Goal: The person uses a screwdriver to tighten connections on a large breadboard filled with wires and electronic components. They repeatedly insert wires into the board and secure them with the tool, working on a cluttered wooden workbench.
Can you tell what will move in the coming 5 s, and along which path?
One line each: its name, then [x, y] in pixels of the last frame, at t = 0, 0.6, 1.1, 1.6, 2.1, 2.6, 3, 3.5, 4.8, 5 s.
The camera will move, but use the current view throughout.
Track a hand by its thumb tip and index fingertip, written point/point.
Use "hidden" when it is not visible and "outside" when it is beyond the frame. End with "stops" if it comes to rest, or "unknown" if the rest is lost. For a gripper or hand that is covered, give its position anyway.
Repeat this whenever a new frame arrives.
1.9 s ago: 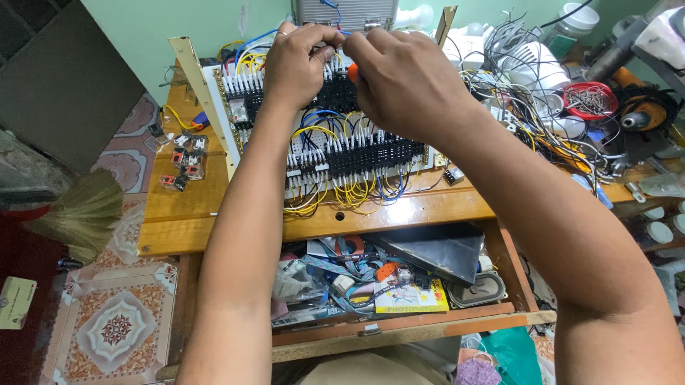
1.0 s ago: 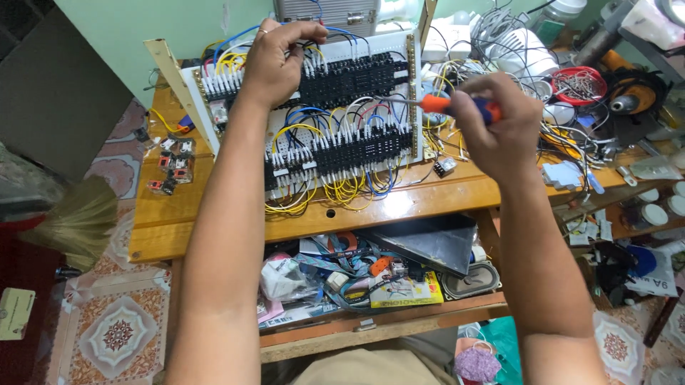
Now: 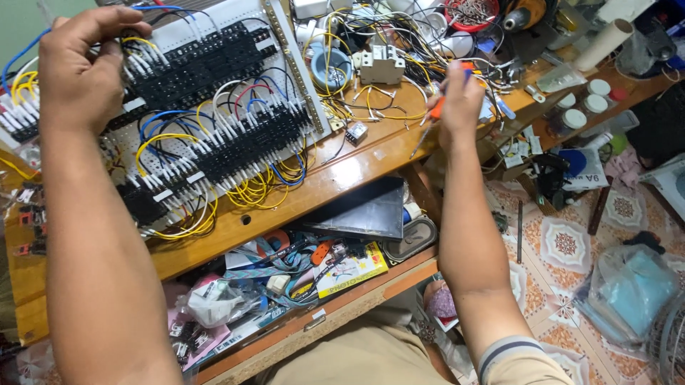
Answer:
orange and blue screwdriver: [439, 107] [404, 96] [407, 94] [444, 76] outside [373, 88] [375, 80] [398, 79] [267, 196] [262, 203]
short yellow jumper wire: hidden hidden hidden hidden hidden hidden hidden [380, 88] [240, 201] [237, 208]
left hand: [114, 46]/[142, 18] [107, 42]/[141, 22] [111, 55]/[147, 30] [112, 50]/[149, 37] [117, 61]/[153, 36] [117, 51]/[148, 33] [112, 40]/[146, 25] [110, 35]/[145, 23] [233, 217]/[228, 210] [228, 216]/[232, 209]
right hand: [455, 62]/[445, 83] [397, 106]/[402, 86] [401, 108]/[409, 93] [430, 76]/[432, 68] outside [374, 107]/[371, 90] [368, 101]/[372, 88] [391, 98]/[386, 95] [260, 194]/[251, 191] [252, 202]/[243, 201]

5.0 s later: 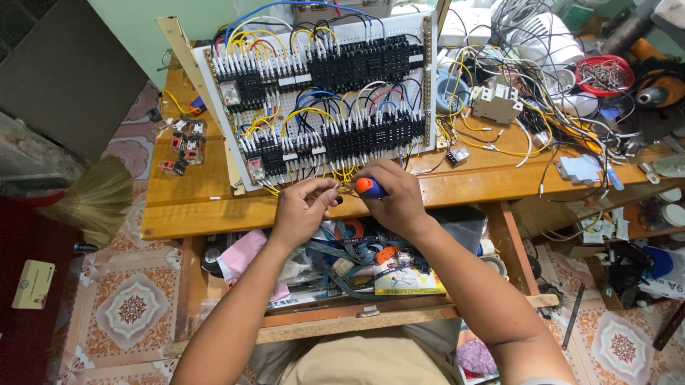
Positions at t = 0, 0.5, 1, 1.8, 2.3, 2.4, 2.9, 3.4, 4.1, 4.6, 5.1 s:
orange and blue screwdriver: [369, 188] [375, 181] [483, 212] [431, 199] [381, 195] [379, 192] [392, 178] [395, 182] [413, 166] [413, 166] [433, 164]
short yellow jumper wire: [345, 186] [344, 187] hidden hidden [354, 194] [352, 193] [361, 189] [356, 179] [335, 22] [341, 29] [342, 30]
left hand: [334, 191]/[338, 186] [333, 192]/[336, 187] [445, 214]/[457, 201] [407, 219]/[412, 208] [350, 201]/[343, 185] [349, 201]/[339, 185] [349, 204]/[349, 191] [343, 188]/[344, 184] [338, 38]/[338, 39] [341, 43]/[337, 45] [342, 45]/[334, 49]
right hand: [360, 185]/[355, 181] [351, 191]/[355, 171] [456, 210]/[466, 225] [414, 207]/[424, 213] [350, 204]/[350, 203] [354, 201]/[354, 200] [367, 182]/[373, 187] [367, 184]/[367, 179] [386, 165]/[388, 170] [387, 165]/[389, 170] [418, 154]/[414, 147]

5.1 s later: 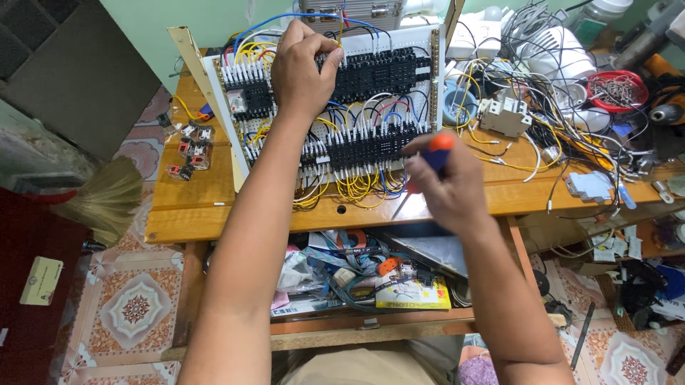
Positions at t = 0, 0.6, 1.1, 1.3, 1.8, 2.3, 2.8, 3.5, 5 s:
orange and blue screwdriver: [425, 171] [378, 74] [358, 82] [353, 73] [346, 76] [339, 79] outside [377, 19] [431, 84]
short yellow jumper wire: [340, 35] [341, 35] [341, 33] [341, 31] [341, 20] [341, 21] [342, 15] [351, 23] hidden
left hand: [340, 50]/[332, 54] [340, 49]/[333, 54] [340, 50]/[333, 53] [340, 49]/[332, 54] [333, 53]/[326, 57] [328, 52]/[328, 56] [342, 14]/[342, 1] [355, 20]/[354, 19] [337, 50]/[343, 55]
right hand: [410, 160]/[407, 153] [371, 78]/[390, 63] [367, 91]/[357, 74] [339, 82]/[348, 44] [329, 74]/[334, 30] [325, 77]/[342, 57] outside/[386, 1] [362, 20]/[366, 19] [400, 84]/[399, 88]

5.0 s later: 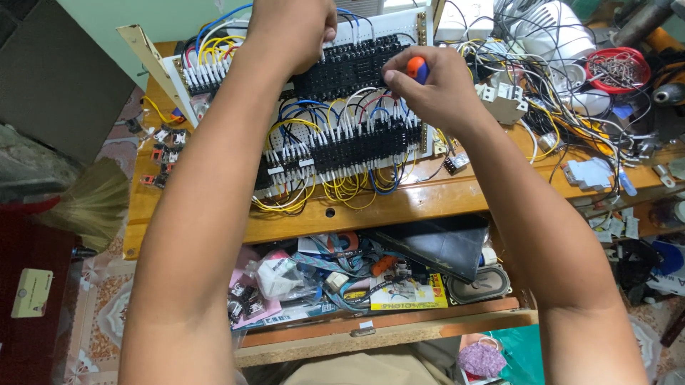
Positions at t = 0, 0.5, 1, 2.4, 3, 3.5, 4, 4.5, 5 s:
orange and blue screwdriver: [418, 72] [441, 100] [439, 108] [368, 59] [350, 50] [416, 61] [480, 71] [544, 82] [484, 125]
right hand: [385, 73]/[384, 78] [404, 97]/[404, 103] [401, 104]/[402, 112] [364, 71]/[369, 60] [332, 55]/[363, 35] [340, 54]/[348, 39] [347, 55]/[350, 51] [504, 88]/[513, 74] [481, 126]/[482, 128]

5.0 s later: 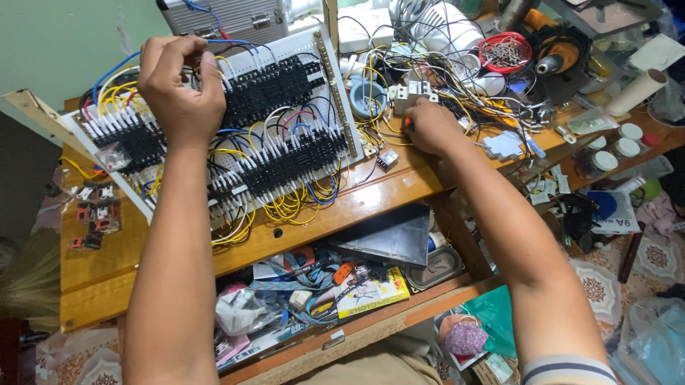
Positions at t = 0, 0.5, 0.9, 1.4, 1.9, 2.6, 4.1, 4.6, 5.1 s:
orange and blue screwdriver: [408, 123] [386, 104] [284, 82] [267, 65] [252, 29] [237, 28] [248, 29] [254, 39] [265, 56]
short yellow jumper wire: hidden [355, 55] [245, 28] [222, 7] [217, 14] [211, 25] [215, 46] [219, 50] [222, 47]
left hand: [203, 53]/[206, 46] [198, 63]/[200, 46] [215, 64]/[216, 66] [200, 53]/[203, 64] [195, 67]/[208, 58] [198, 64]/[213, 64] [220, 68]/[219, 65] [220, 70]/[224, 70] [220, 67]/[223, 75]
right hand: [405, 125]/[408, 126] [349, 85]/[353, 78] [229, 42]/[244, 50] [207, 23]/[224, 32] [209, 26]/[225, 35] [206, 42]/[218, 48] [220, 36]/[227, 34] unknown

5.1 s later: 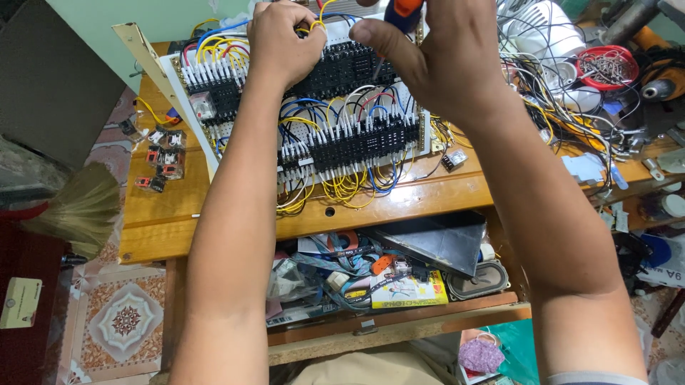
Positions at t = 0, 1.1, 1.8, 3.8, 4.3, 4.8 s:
orange and blue screwdriver: [400, 17] [348, 55] [334, 56] hidden hidden outside
short yellow jumper wire: [324, 7] [326, 5] [325, 5] [320, 1] [320, 4] outside
left hand: [317, 28]/[317, 36] [320, 30]/[319, 27] [318, 30]/[320, 28] [316, 29]/[311, 29] [318, 31]/[312, 27] outside
right hand: [361, 29]/[406, 6] [335, 59]/[364, 57] [340, 62]/[333, 26] outside unknown

